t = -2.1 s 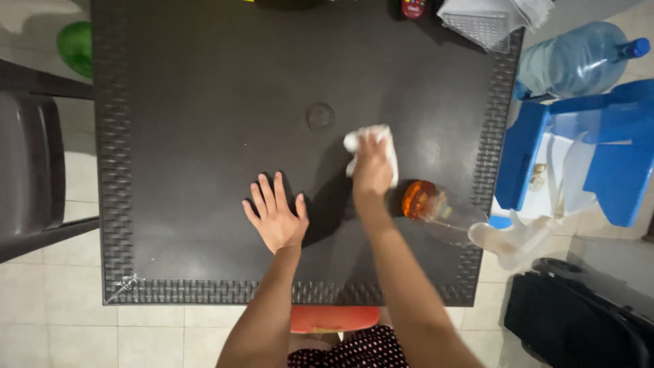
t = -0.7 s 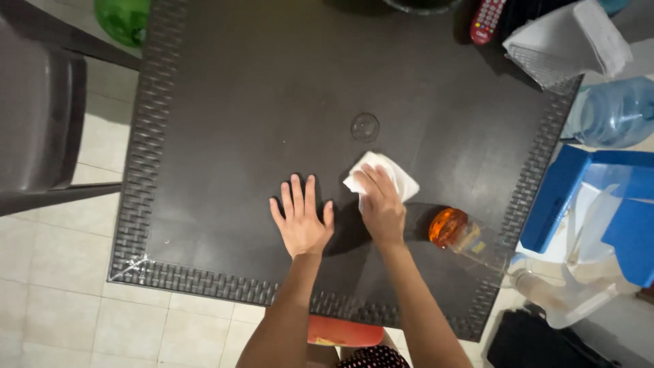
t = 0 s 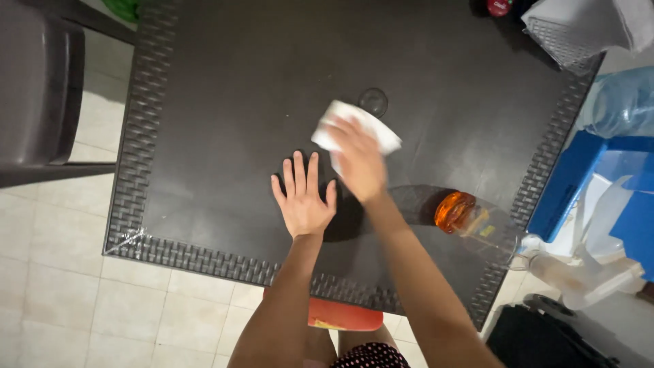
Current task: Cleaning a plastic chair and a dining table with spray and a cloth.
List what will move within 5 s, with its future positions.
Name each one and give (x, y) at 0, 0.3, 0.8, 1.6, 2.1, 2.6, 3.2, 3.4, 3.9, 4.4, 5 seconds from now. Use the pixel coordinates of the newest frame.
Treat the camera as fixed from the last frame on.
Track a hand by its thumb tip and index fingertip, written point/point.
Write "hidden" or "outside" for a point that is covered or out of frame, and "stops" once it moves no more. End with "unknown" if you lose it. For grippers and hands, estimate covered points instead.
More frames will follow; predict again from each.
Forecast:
white cleaning cloth: (355, 133) (423, 100) (398, 140) (409, 262) (474, 293) (457, 299) (494, 289) (513, 260) (546, 175) (570, 120) (524, 161)
left hand: (332, 181)/(313, 155) (332, 180)/(314, 153) (330, 181)/(312, 153) (335, 185)/(316, 158) (343, 194)/(323, 168) (338, 203)/(319, 180) (393, 188)/(360, 186) (397, 190)/(367, 188) (413, 183)/(380, 181) (423, 177)/(390, 174) (417, 172)/(385, 169)
right hand: (341, 150)/(332, 126) (401, 95)/(414, 72) (374, 143)/(381, 118) (386, 274)/(393, 249) (450, 281)/(477, 273) (437, 303)/(457, 285) (475, 284)/(495, 269) (492, 257)/(512, 240) (523, 173)/(547, 149) (542, 126)/(571, 100) (495, 170)/(511, 142)

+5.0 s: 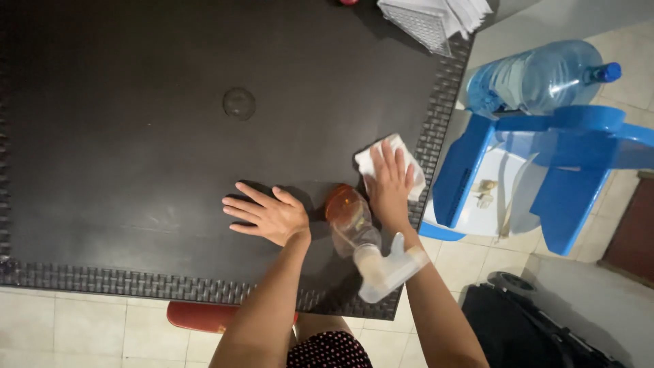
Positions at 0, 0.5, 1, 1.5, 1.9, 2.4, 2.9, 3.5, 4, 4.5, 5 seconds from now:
white cleaning cloth: (390, 168) (386, 61) (351, 129) (336, 60) (384, 173) (320, 266) (276, 213) (161, 226) (240, 176) (166, 235) (254, 189)
left hand: (271, 187)/(235, 186) (271, 184)/(236, 183) (272, 183)/(238, 180) (273, 182)/(237, 180) (273, 180)/(235, 179) (246, 238)/(227, 210) (87, 211)/(49, 201) stops
right hand: (366, 179)/(374, 149) (361, 72)/(370, 37) (340, 149)/(324, 125) (323, 87)/(306, 64) (368, 190)/(363, 174) (302, 275)/(301, 250) (249, 210)/(256, 186) (153, 253)/(131, 229) (218, 175)/(234, 149) (161, 258)/(146, 233) (234, 179)/(251, 158)

